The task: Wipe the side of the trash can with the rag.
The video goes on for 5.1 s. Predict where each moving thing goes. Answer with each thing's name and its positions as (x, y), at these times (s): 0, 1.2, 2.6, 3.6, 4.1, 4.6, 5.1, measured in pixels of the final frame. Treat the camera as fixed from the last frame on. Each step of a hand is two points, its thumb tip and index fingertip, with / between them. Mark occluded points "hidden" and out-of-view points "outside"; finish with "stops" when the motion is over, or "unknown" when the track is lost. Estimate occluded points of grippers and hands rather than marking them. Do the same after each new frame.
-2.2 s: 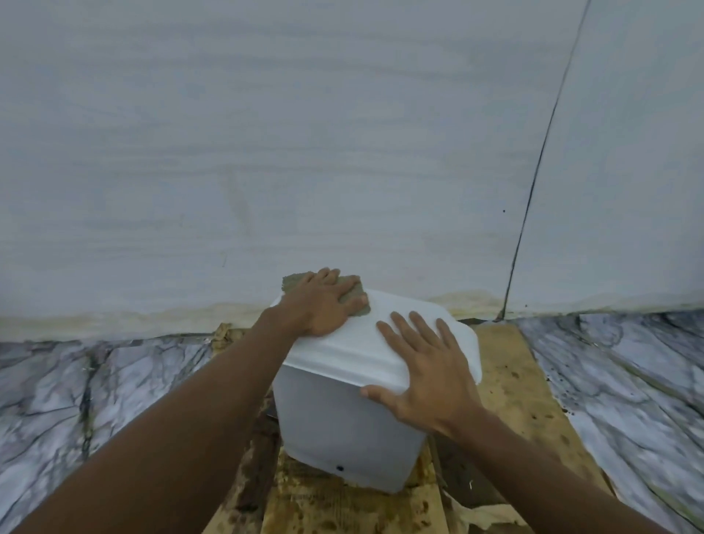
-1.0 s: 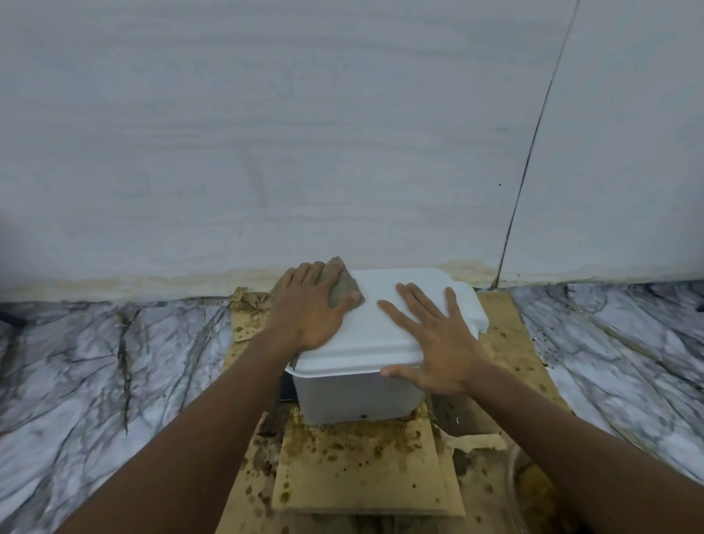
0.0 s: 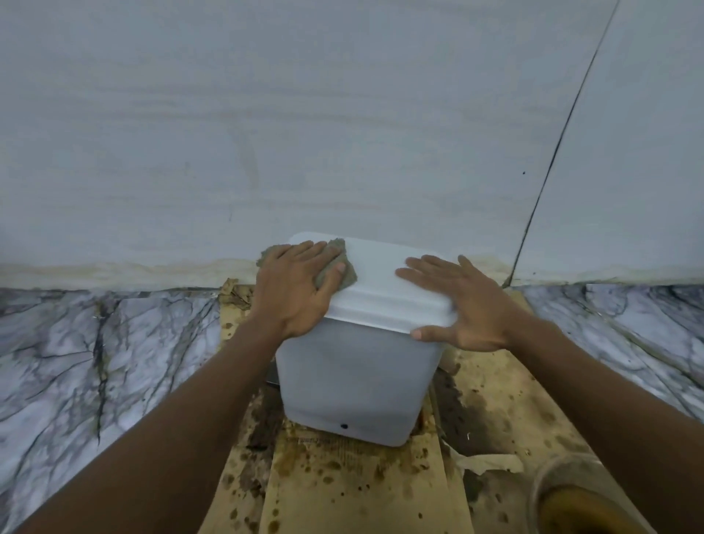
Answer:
gray pedal trash can with white lid: (363, 341) (392, 346) (403, 376) (394, 312) (393, 309) stops
gray-green rag: (310, 264) (372, 285) (378, 316) (381, 263) (387, 278) (400, 276) (413, 284)
left hand: (336, 263)/(334, 250) (408, 292)/(403, 267) (383, 318)/(388, 288) (391, 281)/(373, 243) (408, 298)/(405, 258) (429, 295)/(426, 255) (440, 307)/(444, 272)
right hand: (410, 328)/(399, 265) (446, 351)/(437, 286) (408, 428)/(406, 319) (404, 215)/(407, 201) (403, 214)/(407, 201) (394, 215)/(400, 200) (398, 214)/(403, 197)

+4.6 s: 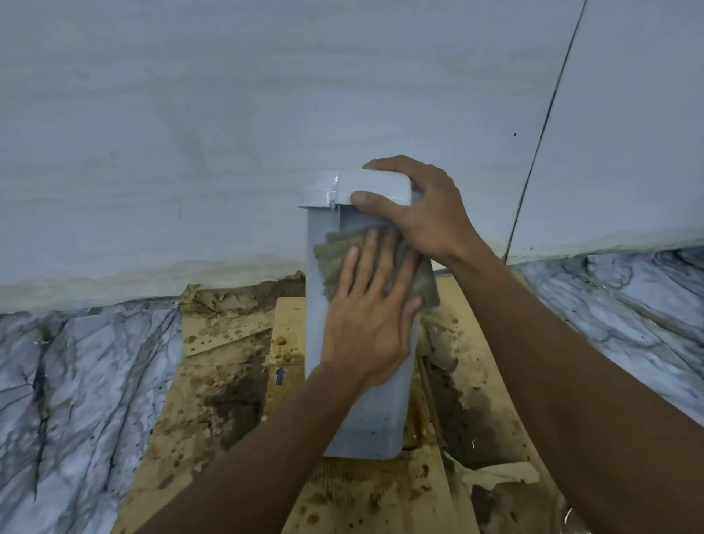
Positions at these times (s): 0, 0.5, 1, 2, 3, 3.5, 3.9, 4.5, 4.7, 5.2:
gray-green rag: (374, 270) (392, 278) (382, 384) (347, 418) (361, 369) (385, 366) (383, 303) (385, 332) (383, 270) (367, 418)
left hand: (414, 291)/(406, 240) (428, 305)/(431, 259) (392, 421)/(414, 378) (355, 456)/(375, 412) (376, 403)/(391, 354) (405, 405)/(418, 356) (412, 326)/(420, 276) (406, 358)/(418, 309) (414, 285)/(415, 233) (371, 457)/(398, 415)
right hand: (356, 189)/(365, 169) (361, 186)/(369, 165) (364, 185)/(373, 168) (370, 189)/(379, 174) (382, 185)/(389, 171) (381, 189)/(390, 172) stops

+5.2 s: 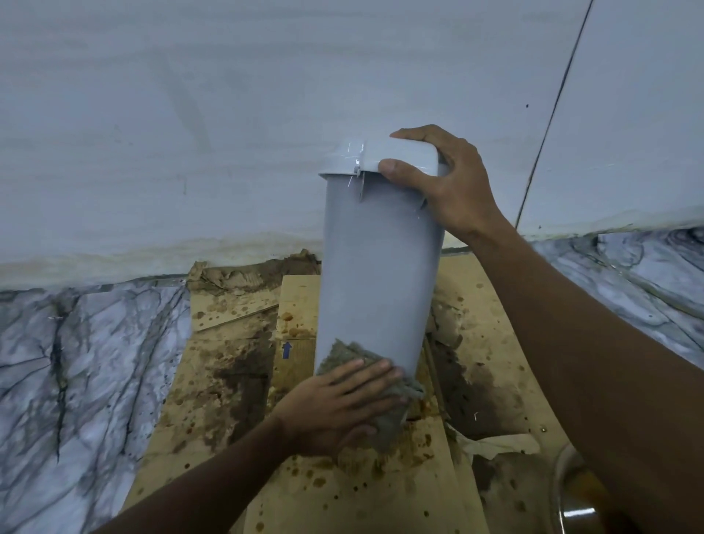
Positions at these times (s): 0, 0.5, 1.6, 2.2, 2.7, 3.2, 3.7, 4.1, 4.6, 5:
gray pedal trash can with white lid: (374, 281) (376, 290) (366, 322) (367, 366) (369, 353) (377, 378) (361, 367) (359, 352) (344, 337) (344, 330)
gray-green rag: (371, 388) (373, 250) (284, 164) (347, 294) (366, 341) (327, 380) (302, 297) (301, 303) (239, 271) (259, 254)
left hand: (375, 424)/(401, 384) (378, 261)/(358, 215) (259, 152)/(295, 143) (349, 290)/(334, 248) (471, 378)/(403, 287) (396, 441)/(369, 332) (341, 317)/(321, 249) (366, 339)/(337, 261) (261, 313)/(271, 234) (302, 273)/(289, 227)
right hand: (385, 156)/(393, 141) (381, 164)/(390, 149) (379, 220)/(386, 177) (414, 286)/(397, 255) (375, 256)/(357, 226) (380, 286)/(377, 241) (386, 259)/(378, 229) (391, 248)/(376, 218) (342, 284)/(368, 230) (396, 283)/(387, 226)

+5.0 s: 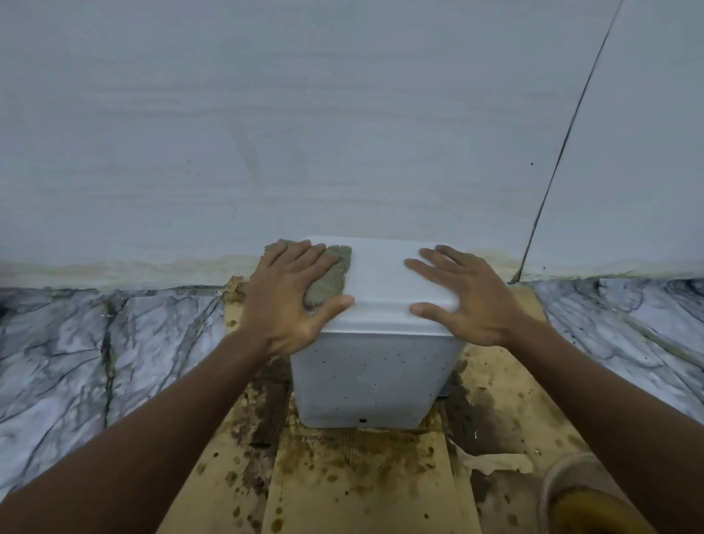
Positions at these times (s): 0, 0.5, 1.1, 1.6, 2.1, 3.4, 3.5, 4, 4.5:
gray pedal trash can with white lid: (372, 336) (371, 309) (369, 301) (374, 296) (373, 293) (377, 293) stops
gray-green rag: (313, 273) (323, 223) (333, 264) (345, 255) (423, 283) (355, 267) (353, 292) (342, 284) (355, 312)
left hand: (346, 289)/(335, 254) (339, 219)/(329, 203) (361, 271)/(342, 239) (372, 266)/(351, 236) (446, 304)/(452, 271) (376, 282)/(365, 248) (374, 311)/(368, 275) (360, 295)/(342, 266) (378, 316)/(351, 293)
right hand: (415, 302)/(408, 259) (406, 244)/(410, 220) (403, 240)/(414, 216) (417, 236)/(427, 218) (416, 235)/(425, 218) (421, 235)/(429, 221) stops

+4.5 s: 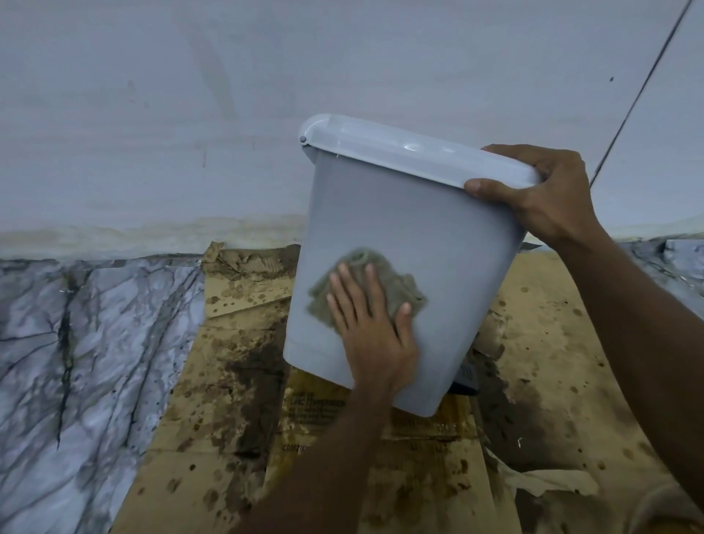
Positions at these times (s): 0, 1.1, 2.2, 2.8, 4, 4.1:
gray pedal trash can with white lid: (401, 264) (397, 259) (400, 265) (399, 261) (391, 317) (381, 324)
gray-green rag: (365, 293) (378, 370) (332, 235) (422, 377) (280, 178) (272, 196)
left hand: (398, 299)/(359, 265) (406, 364)/(353, 355) (352, 238)/(306, 217) (421, 413)/(450, 384) (264, 170)/(261, 151) (290, 192)/(270, 162)
right hand: (473, 177)/(485, 154) (468, 178)/(480, 155) (469, 176)/(483, 154) (470, 179)/(484, 156) (441, 300)/(461, 211) (435, 318)/(459, 222)

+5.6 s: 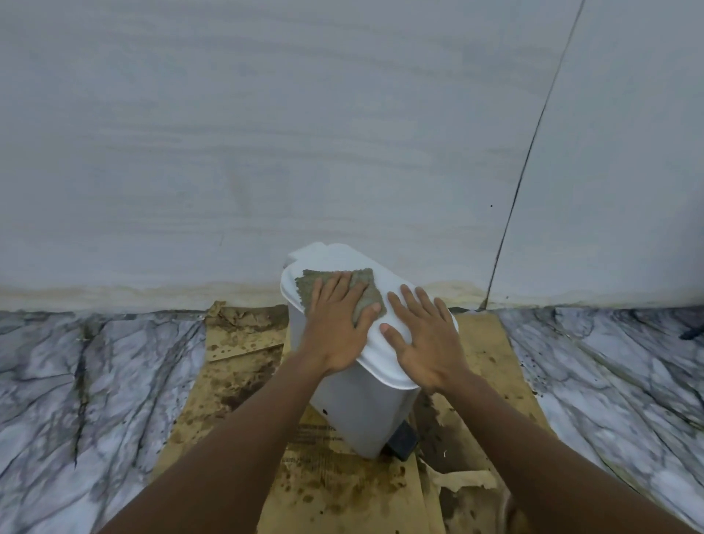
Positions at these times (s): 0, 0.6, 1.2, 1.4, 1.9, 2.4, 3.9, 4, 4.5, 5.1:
gray pedal trash can with white lid: (365, 352) (338, 353) (367, 372) (376, 375) (376, 339) (381, 326) (381, 322) (380, 321) (383, 317) (384, 310)
gray-green rag: (339, 294) (297, 277) (343, 316) (354, 321) (356, 256) (360, 268) (382, 309) (379, 311) (374, 325) (357, 343)
left hand: (374, 301)/(363, 273) (322, 284)/(317, 260) (361, 327)/(348, 294) (371, 330)/(358, 297) (360, 250)/(357, 241) (371, 292)/(354, 260) (390, 335)/(402, 305) (390, 337)/(401, 307) (383, 351)/(392, 318) (363, 361)/(348, 321)
right hand: (385, 323)/(390, 288) (308, 328)/(337, 289) (362, 341)/(389, 305) (376, 354)/(394, 306) (384, 270)/(388, 258) (400, 243)/(399, 236) (404, 245)/(404, 236) (403, 244)/(402, 235) (400, 244)/(408, 237) (400, 241)/(409, 236)

